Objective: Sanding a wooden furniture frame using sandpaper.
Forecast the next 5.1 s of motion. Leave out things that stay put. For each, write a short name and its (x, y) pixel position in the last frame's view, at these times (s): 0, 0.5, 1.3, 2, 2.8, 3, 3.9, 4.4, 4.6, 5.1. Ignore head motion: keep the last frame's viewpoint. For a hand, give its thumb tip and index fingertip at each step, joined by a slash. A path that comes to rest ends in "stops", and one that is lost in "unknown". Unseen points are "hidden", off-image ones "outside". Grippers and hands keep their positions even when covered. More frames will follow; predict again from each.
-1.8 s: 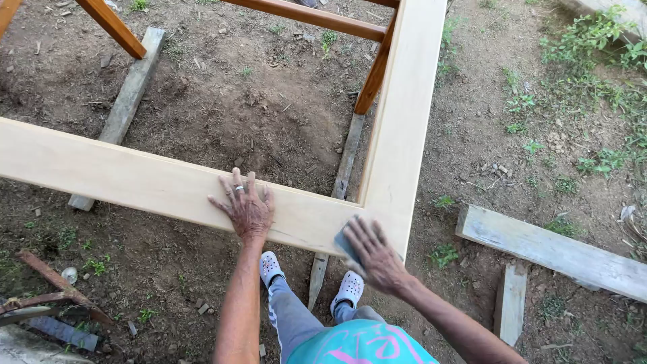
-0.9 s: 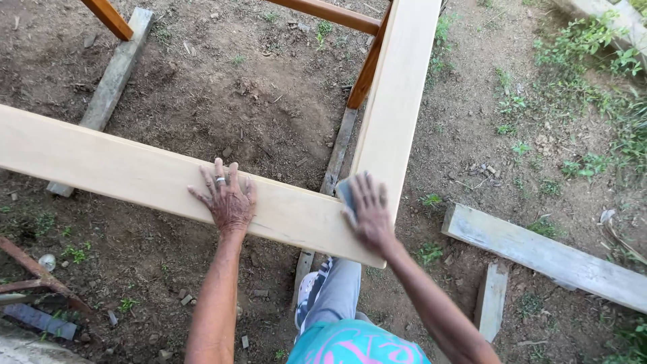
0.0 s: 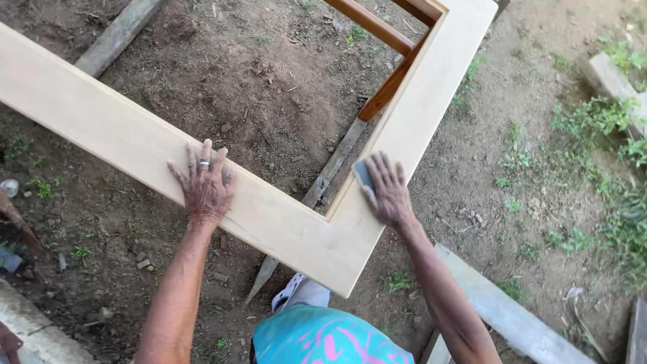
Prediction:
gray-blue sandpaper pad: (366, 179) (318, 242) (341, 206) (380, 132) (361, 146) (377, 111) (391, 89) (454, 14) (432, 35) (378, 135)
left hand: (233, 169)/(223, 149) (222, 173)/(218, 154) (218, 173)/(210, 153) (290, 185)/(272, 178) (330, 166)/(330, 189) stops
right hand: (359, 189)/(366, 160) (316, 264)/(312, 226) (337, 231)/(340, 190) (374, 148)/(381, 114) (363, 161)/(357, 128) (379, 126)/(370, 99) (391, 108)/(383, 80) (443, 13)/outside (421, 38)/(437, 17) (382, 154)/(371, 121)

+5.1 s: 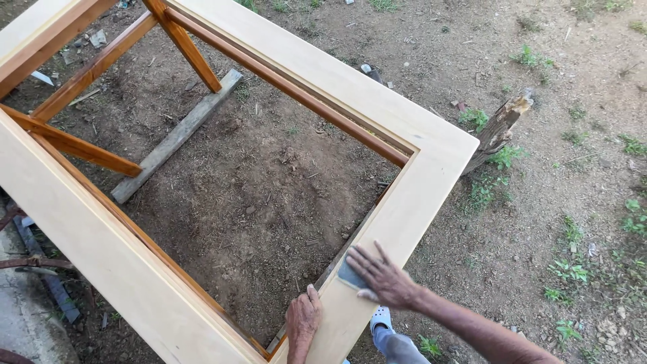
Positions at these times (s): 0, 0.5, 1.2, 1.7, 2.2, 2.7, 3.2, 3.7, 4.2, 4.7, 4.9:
gray-blue sandpaper pad: (355, 273) (426, 173) (368, 245) (314, 307) (323, 307) (385, 229) (416, 191) (418, 203) (360, 303) outside (346, 330)
left hand: (311, 286)/(311, 305) (308, 289)/(308, 306) (305, 303)/(305, 306) (244, 350)/(220, 333) (205, 327)/(174, 316) (207, 334)/(177, 324) (209, 341)/(180, 329) (214, 341)/(187, 328) (222, 340)/(194, 330) stops
right hand: (357, 295)/(349, 257) (412, 181)/(432, 156) (364, 260)/(366, 226) (310, 324)/(307, 290) (321, 313)/(312, 292) (382, 229)/(376, 213) (416, 190)/(410, 178) (415, 210)/(415, 189) (358, 311)/(354, 286) outside (346, 338)/(334, 317)

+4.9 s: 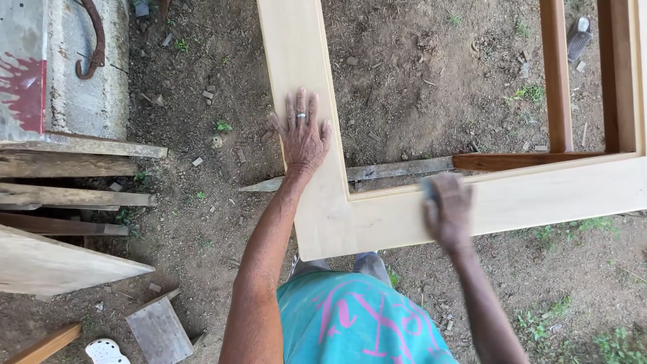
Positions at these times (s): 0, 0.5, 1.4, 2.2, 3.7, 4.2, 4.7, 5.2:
gray-blue sandpaper pad: (434, 194) (445, 184) (475, 194) (488, 223) (607, 203) outside outside (593, 200)
left hand: (327, 122)/(312, 94) (329, 123)/(314, 94) (334, 123)/(314, 94) (359, 158)/(366, 122) (351, 155)/(353, 139) (330, 159)/(334, 145) (341, 158)/(343, 144) (359, 150)/(359, 136)
right hand: (428, 200)/(432, 178) (439, 189)/(455, 169) (465, 199)/(486, 184) (474, 221)/(513, 222) (610, 188)/(641, 208) outside outside (600, 186)/(620, 205)

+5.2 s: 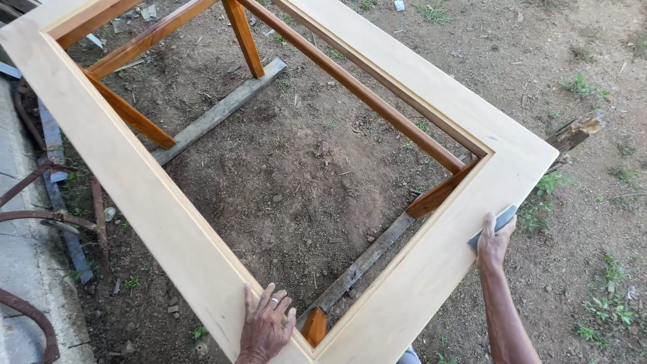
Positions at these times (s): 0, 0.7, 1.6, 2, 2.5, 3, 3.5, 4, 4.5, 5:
gray-blue sandpaper pad: (496, 224) (426, 316) outside outside outside (476, 309) outside (439, 245) (404, 298) (363, 321)
left hand: (292, 311)/(288, 297) (290, 307)/(281, 309) (283, 318)/(274, 316) (286, 314)/(275, 312) (284, 312)/(274, 312) (285, 315)/(276, 312) (283, 316)/(275, 315) (280, 314)/(274, 313) (274, 296)/(255, 272) (262, 286)/(232, 271)
right hand: (489, 214)/(517, 215) (423, 296)/(450, 293) outside (383, 342)/(382, 335) outside (448, 330)/(488, 307) outside (426, 243)/(431, 219) (389, 299)/(397, 273) (354, 337)/(346, 307)

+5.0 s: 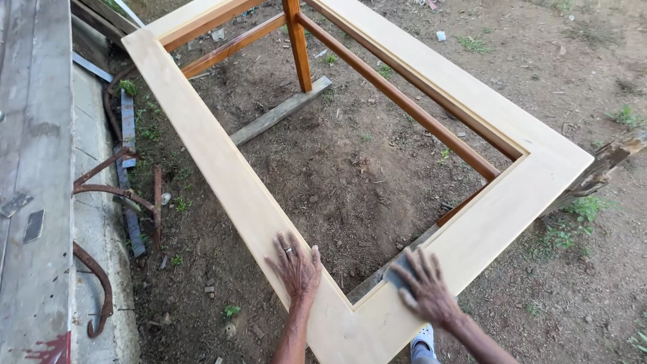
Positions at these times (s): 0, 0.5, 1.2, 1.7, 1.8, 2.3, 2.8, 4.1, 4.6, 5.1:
gray-blue sandpaper pad: (406, 275) (483, 218) (385, 305) (469, 221) (465, 228) (374, 308) (453, 220) (383, 284) (288, 355) (254, 308)
left hand: (315, 248)/(289, 233) (316, 247)/(291, 232) (315, 247)/(290, 231) (315, 246)/(290, 231) (315, 247)/(291, 231) (315, 247)/(290, 232) (314, 249)/(288, 234) (295, 285)/(269, 270) (261, 341)/(265, 323) (267, 352)/(277, 337)
right hand: (398, 290)/(392, 262) (473, 216)/(484, 198) (380, 320)/(373, 290) (460, 223)/(473, 204) (455, 231)/(469, 213) (367, 324)/(364, 294) (444, 228)/(449, 205) (383, 298)/(380, 263) outside/(273, 349) (253, 325)/(242, 295)

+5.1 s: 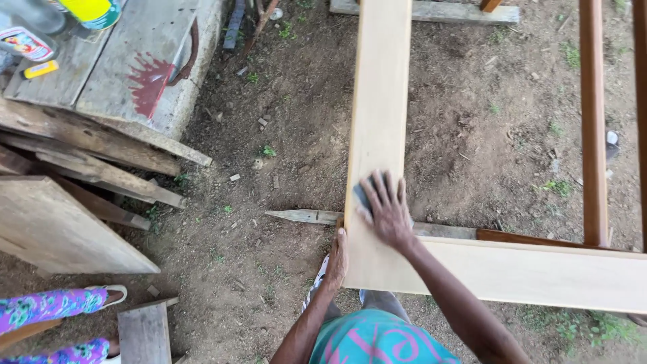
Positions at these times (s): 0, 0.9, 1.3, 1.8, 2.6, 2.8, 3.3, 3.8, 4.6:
gray-blue sandpaper pad: (368, 195) (510, 255) (405, 258) (537, 269) (427, 263) (475, 266) (527, 275) (413, 261) (542, 278)
left hand: (342, 229)/(348, 223) (380, 153)/(362, 124) stops
right hand: (357, 207)/(365, 176) (500, 254)/(530, 246) (385, 265)/(397, 241) (521, 266)/(544, 251) (407, 270)/(419, 249) (455, 268)/(471, 247) (510, 265)/(541, 260) (385, 266)/(401, 245) (517, 264)/(549, 260)

